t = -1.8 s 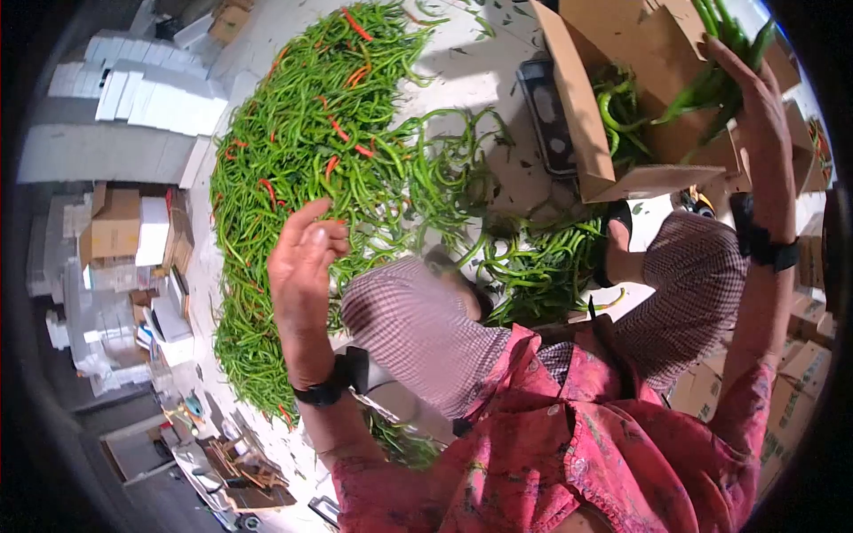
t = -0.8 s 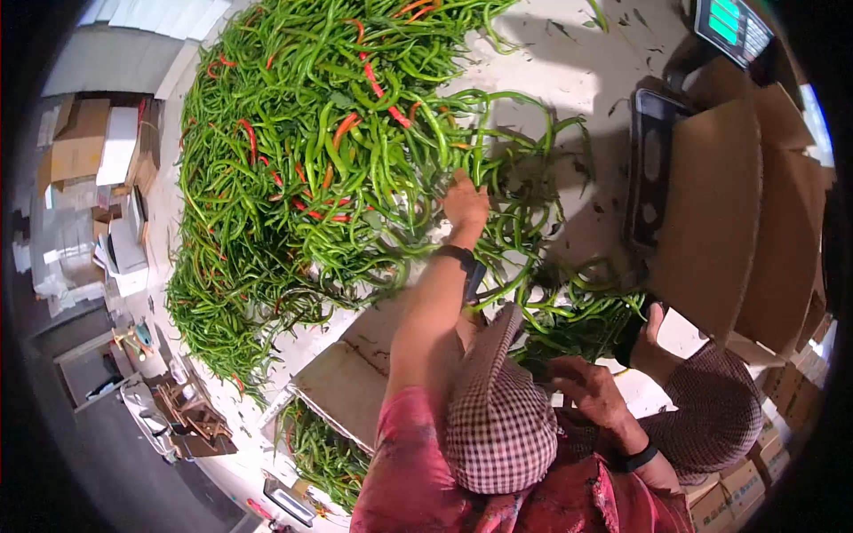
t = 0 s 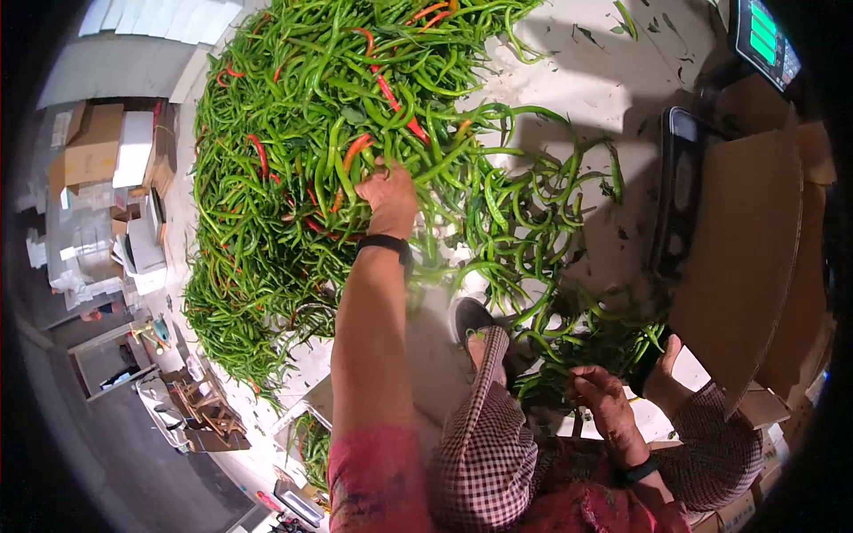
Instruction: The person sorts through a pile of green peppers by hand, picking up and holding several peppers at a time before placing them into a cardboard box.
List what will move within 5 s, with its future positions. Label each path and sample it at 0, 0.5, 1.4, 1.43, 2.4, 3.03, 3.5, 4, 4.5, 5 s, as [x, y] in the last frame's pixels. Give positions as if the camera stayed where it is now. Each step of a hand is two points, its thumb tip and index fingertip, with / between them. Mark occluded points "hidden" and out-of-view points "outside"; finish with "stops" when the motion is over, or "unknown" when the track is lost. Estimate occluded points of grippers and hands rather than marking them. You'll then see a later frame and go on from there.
bunch of long green peppers: [395, 165] [401, 168] [405, 170] [405, 172] [283, 336] outside [581, 443] [597, 435] [586, 435] [590, 448]
pair of curved green peppers: hidden hidden hidden hidden hidden hidden [655, 472] [673, 465] [683, 462] [691, 499]
left hand: [416, 190]/[383, 161] [421, 189]/[387, 158] [417, 188]/[378, 170] [417, 190]/[378, 172] [304, 406]/[295, 296] outside [601, 514]/[621, 457] [619, 497]/[627, 454] [612, 489]/[616, 452] [609, 499]/[623, 459]
right hand: [580, 381]/[575, 374] [585, 369]/[579, 364] [590, 365]/[584, 359] [589, 365]/[584, 360] [591, 408]/[581, 397] [559, 440]/[561, 399] [641, 503]/[634, 488] [658, 497]/[667, 462] [690, 479]/[680, 469] [677, 522]/[669, 505]

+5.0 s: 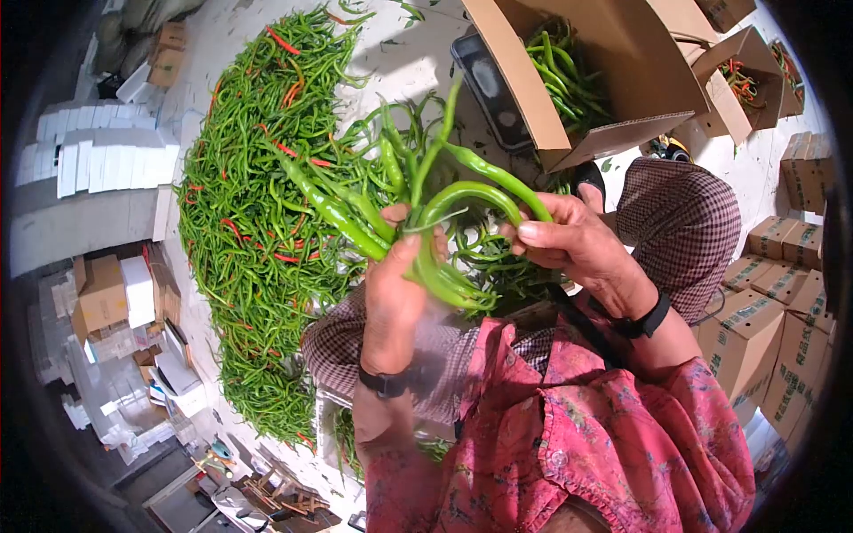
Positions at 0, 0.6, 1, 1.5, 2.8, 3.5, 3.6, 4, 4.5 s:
bunch of long green peppers: [393, 220] [405, 223] [394, 219] [385, 214] [324, 224] [379, 237] [389, 245] [370, 247] [383, 233]
pair of curved green peppers: [500, 193] [513, 205] [492, 213] [458, 224] [530, 132] [590, 80] [590, 80] hidden hidden
pair of green peppers: hidden hidden hidden hidden [316, 172] [428, 153] [434, 163] [505, 119] [531, 178]
left hand: [412, 234]/[404, 205] [432, 229]/[425, 204] [423, 223]/[410, 202] [428, 212]/[419, 200] [355, 231]/[337, 197] [414, 279]/[415, 249] [420, 282]/[424, 238] [418, 265]/[426, 244] [419, 233]/[417, 216]
right hand: [523, 225]/[503, 222] [528, 217]/[507, 230] [494, 268]/[499, 224] [460, 268]/[462, 241] [561, 140]/[504, 121] [450, 194]/[438, 182] [421, 196]/[414, 200] [513, 83]/[473, 89] [532, 161]/[508, 152]

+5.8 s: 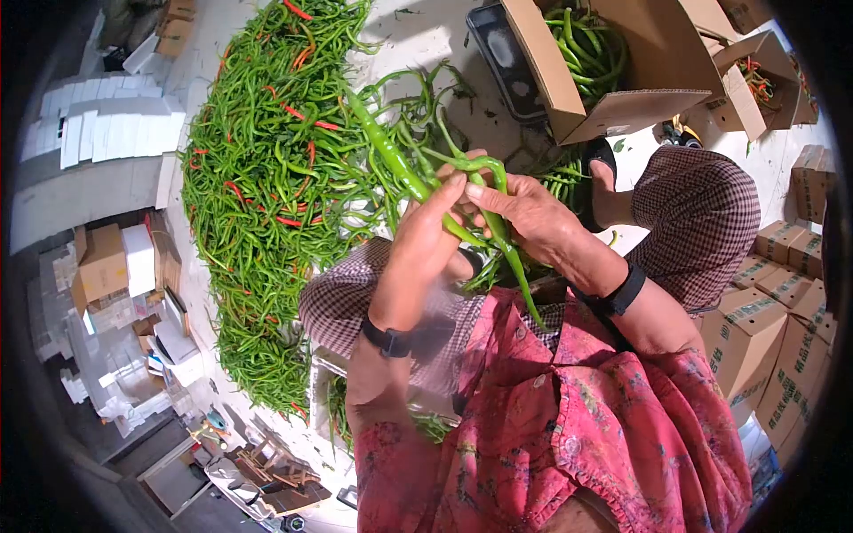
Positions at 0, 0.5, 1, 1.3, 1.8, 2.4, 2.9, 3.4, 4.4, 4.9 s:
bunch of long green peppers: [413, 180] [392, 175] [408, 165] [417, 167] [434, 170] [422, 157] [625, 132] hidden hidden hidden
twisted green pepper: [501, 227] [530, 224] [493, 206] [507, 187] [525, 181] [533, 194] hidden hidden hidden hidden
thin green pepper: [450, 147] [463, 163] [435, 165] [464, 173] [487, 159] [500, 167] hidden hidden hidden hidden
left hand: [453, 170]/[478, 156] [429, 162]/[457, 155] [449, 160]/[479, 151] [447, 157]/[481, 142] [465, 163]/[483, 139] [470, 170]/[454, 147] [393, 270]/[371, 204] [407, 226]/[397, 220] [368, 166]/[377, 156] [428, 200]/[429, 196]
right hand: [472, 188]/[456, 189] [496, 204]/[483, 203] [480, 227]/[479, 205] [481, 217]/[473, 213] [501, 181]/[482, 184] [527, 205]/[509, 192] [634, 101]/[618, 85] [491, 182]/[490, 177] [442, 181]/[440, 185] [462, 179]/[467, 172]

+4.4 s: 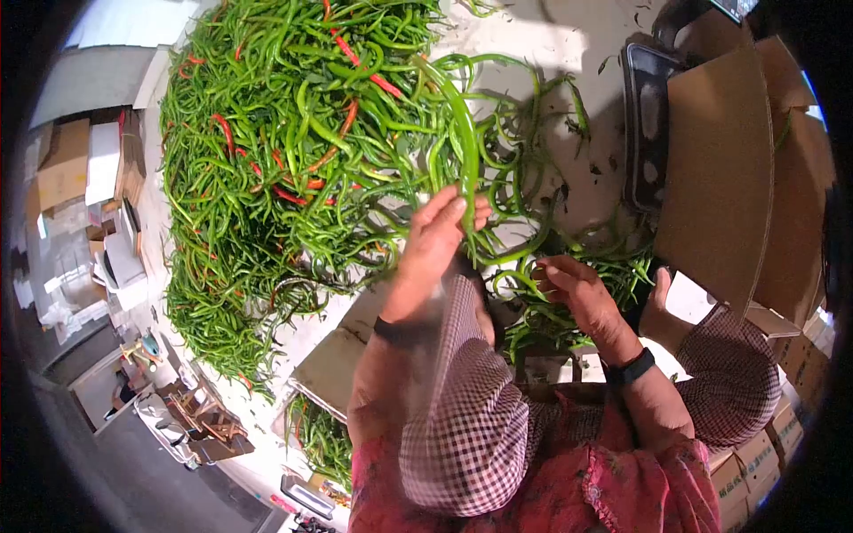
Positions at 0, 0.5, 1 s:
left hand: [461, 203]/[473, 188] [511, 269]/[510, 260] [455, 254]/[448, 245]
right hand: [552, 269]/[539, 263] [550, 247]/[551, 233] [539, 289]/[534, 276]

